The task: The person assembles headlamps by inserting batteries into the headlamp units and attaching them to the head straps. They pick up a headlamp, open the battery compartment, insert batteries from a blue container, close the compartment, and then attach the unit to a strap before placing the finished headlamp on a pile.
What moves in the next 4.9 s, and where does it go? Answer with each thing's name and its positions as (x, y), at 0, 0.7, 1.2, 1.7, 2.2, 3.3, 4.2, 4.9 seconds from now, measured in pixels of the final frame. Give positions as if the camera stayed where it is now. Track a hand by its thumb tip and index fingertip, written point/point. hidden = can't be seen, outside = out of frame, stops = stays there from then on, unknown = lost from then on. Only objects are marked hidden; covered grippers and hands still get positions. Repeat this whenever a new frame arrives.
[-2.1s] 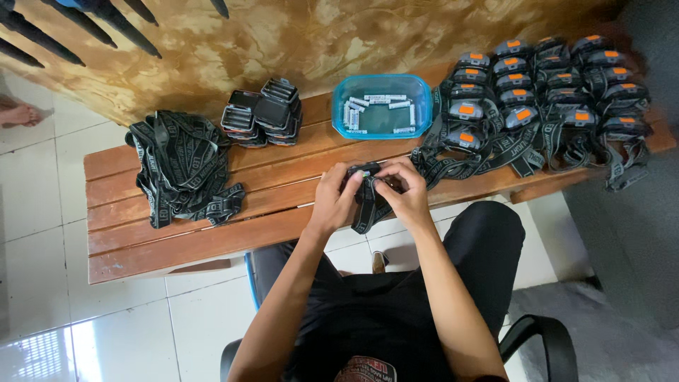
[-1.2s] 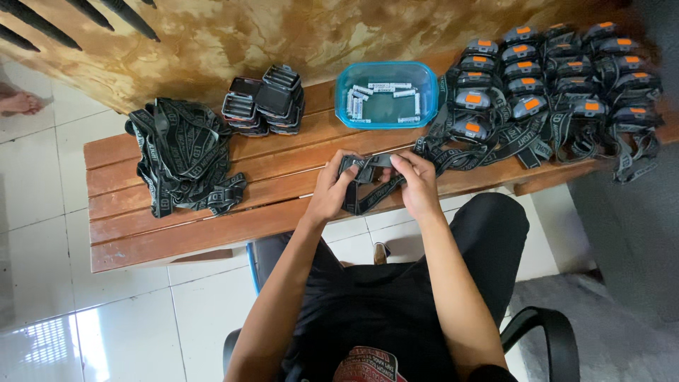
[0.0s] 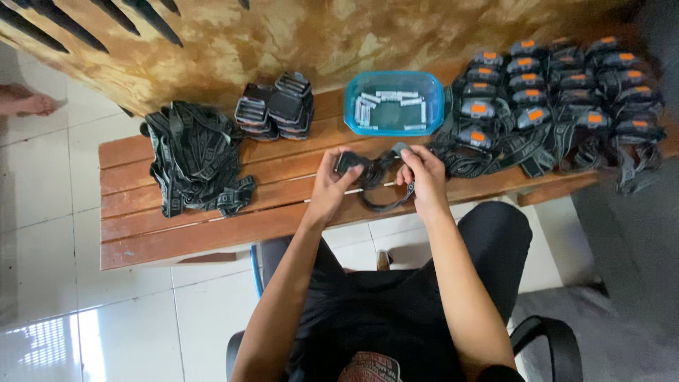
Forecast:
black headlamp with orange button: (351, 164) (352, 166) (350, 165) (357, 166) (355, 167) (369, 172) (393, 172) (391, 181)
black and grey head strap: (386, 186) (368, 206) (371, 200) (372, 203) (371, 202) (371, 202) (371, 200) (372, 195)
left hand: (360, 167)/(349, 148) (350, 165)/(357, 149) (363, 178)/(353, 149) (368, 179)/(363, 147) (360, 169)/(359, 150) (360, 165)/(367, 154) (373, 178)/(373, 174) (356, 163)/(357, 165)
right hand: (404, 153)/(398, 153) (361, 181)/(357, 184) (371, 174)/(371, 173) (374, 177)/(376, 178) (378, 180)/(377, 188) (373, 174)/(372, 153) (386, 179)/(384, 154) (376, 177)/(371, 175)

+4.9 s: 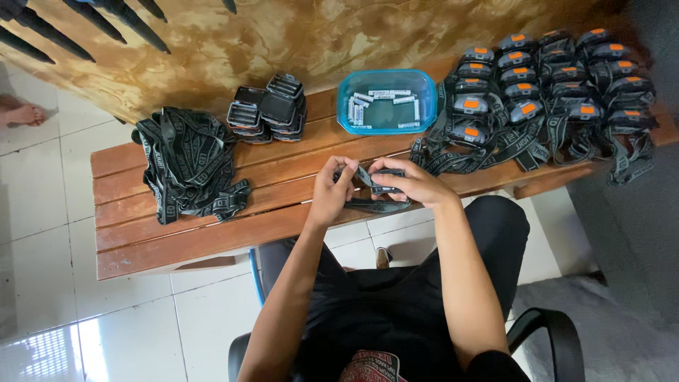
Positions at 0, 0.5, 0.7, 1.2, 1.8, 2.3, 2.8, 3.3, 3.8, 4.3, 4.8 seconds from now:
black headlamp with orange button: (387, 180) (395, 162) (405, 158) (409, 153) (393, 166) (376, 167) (373, 169) (368, 169) (377, 161) (372, 173) (375, 171)
black and grey head strap: (369, 195) (368, 187) (370, 175) (363, 168) (372, 192) (369, 195) (364, 196) (367, 192) (367, 185) (365, 197) (367, 196)
left hand: (352, 164)/(353, 165) (367, 180)/(363, 164) (348, 166)/(353, 158) (334, 167)/(325, 152) (368, 172)/(366, 151) (371, 181)/(366, 159) (365, 174)/(365, 159) (364, 176)/(365, 161) (365, 176)/(356, 147) (359, 169)/(365, 169) (372, 177)/(369, 159)
right hand: (372, 177)/(367, 175) (393, 162)/(386, 142) (413, 157)/(408, 135) (408, 157)/(418, 132) (395, 170)/(384, 146) (378, 171)/(374, 157) (370, 183)/(371, 160) (375, 178)/(372, 165) (381, 170)/(381, 148) (369, 189)/(369, 157) (371, 182)/(374, 159)

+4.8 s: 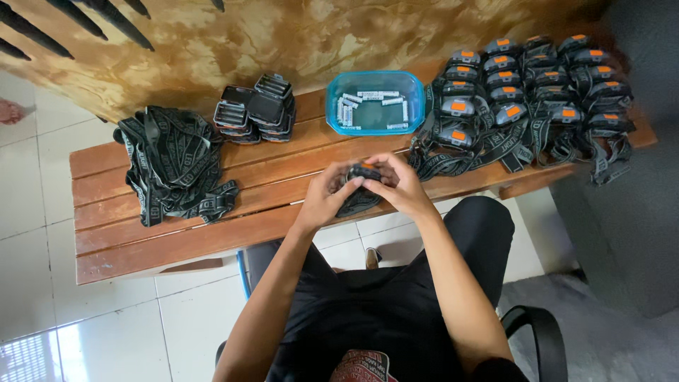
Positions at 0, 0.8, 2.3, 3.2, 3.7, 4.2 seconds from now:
black headlamp with orange button: (365, 173) (390, 163) (438, 162) (438, 162) (440, 164) (519, 156)
black and grey head strap: (358, 198) (361, 185) (399, 196) (402, 200) (404, 199) (478, 177)
left hand: (362, 179)/(360, 161) (344, 169)/(352, 157) (345, 182)/(351, 185) stops
right hand: (361, 184)/(364, 161) (382, 175)/(390, 150) (425, 176)/(434, 144) (430, 178)/(437, 151) (432, 181)/(440, 153) (503, 178)/(519, 138)

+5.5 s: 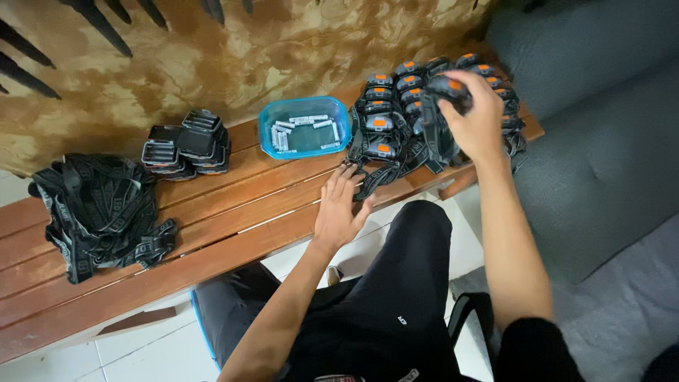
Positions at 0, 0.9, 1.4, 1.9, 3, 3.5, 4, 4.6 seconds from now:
black headlamp with orange button: (450, 90) (401, 81) (403, 83) hidden hidden hidden hidden hidden
black and grey head strap: (435, 129) (409, 121) (394, 116) stops
open black headlamp unit: (161, 147) (161, 147) (161, 147) (161, 147) (158, 166) (299, 186) (298, 185) (298, 196)
left hand: (373, 199)/(365, 178) (377, 199)/(364, 177) (373, 197)/(360, 178) (239, 204)/(245, 200) (185, 182)/(133, 167) (297, 209)/(289, 176) (291, 204)/(278, 175) (292, 200)/(284, 181)
right hand: (442, 95)/(448, 70) (401, 91)/(395, 64) (399, 90)/(394, 82) (307, 195)/(302, 189) (312, 192)/(307, 190) (317, 185)/(312, 161) (313, 189)/(315, 163) (309, 185)/(305, 176)

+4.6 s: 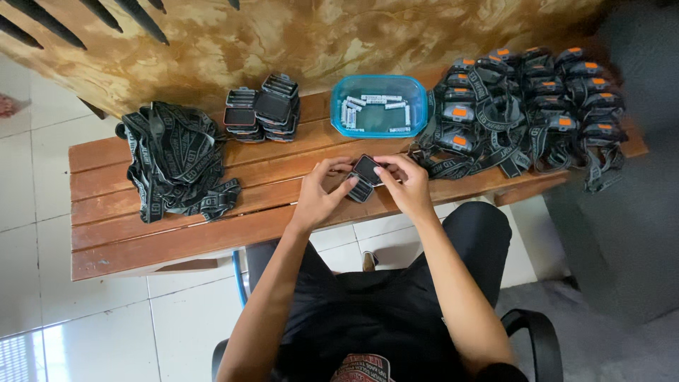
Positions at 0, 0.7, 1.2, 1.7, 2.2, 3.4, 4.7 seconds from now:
white AAA battery: (399, 129) (399, 129) (399, 129) (399, 129) (399, 130) (387, 171) (365, 185)
left hand: (358, 181)/(353, 160) (372, 200)/(356, 160) (344, 170)/(342, 163) (348, 120)/(343, 126) (347, 137)/(344, 140) (365, 182)/(339, 172) (370, 204)/(364, 181)
right hand: (376, 169)/(374, 159) (370, 186)/(374, 160) (382, 172)/(381, 167) (388, 172)/(386, 170) (394, 133)/(392, 126) (391, 169)/(394, 161) (373, 186)/(374, 180)

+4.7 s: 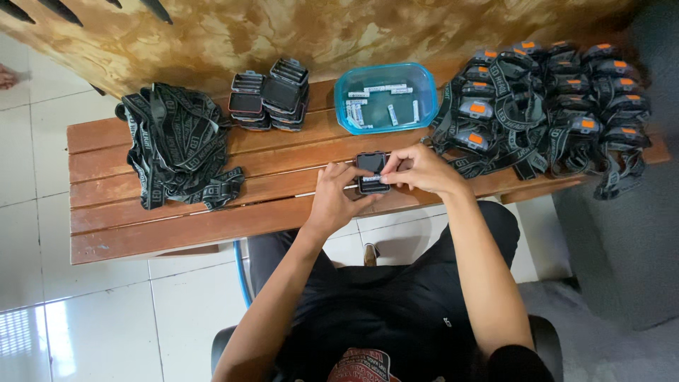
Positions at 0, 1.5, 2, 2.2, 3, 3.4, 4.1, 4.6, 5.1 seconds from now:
white AAA battery: (393, 115) (393, 115) (393, 115) (393, 115) (401, 124) (392, 168) (380, 175) stops
left hand: (377, 200)/(372, 175) (359, 174)/(348, 167) (362, 174)/(355, 158) (360, 171)/(353, 159) (360, 169)/(356, 162) (353, 167)/(347, 159) (380, 195)/(362, 158) (374, 194)/(364, 159) (369, 194)/(365, 159)
right hand: (382, 181)/(383, 175) (374, 173)/(375, 164) (370, 176)/(370, 158) (398, 123)/(397, 117) (404, 121)/(405, 113) (396, 171)/(403, 163) (380, 181)/(379, 177) (375, 183)/(383, 171) (370, 186)/(391, 165)

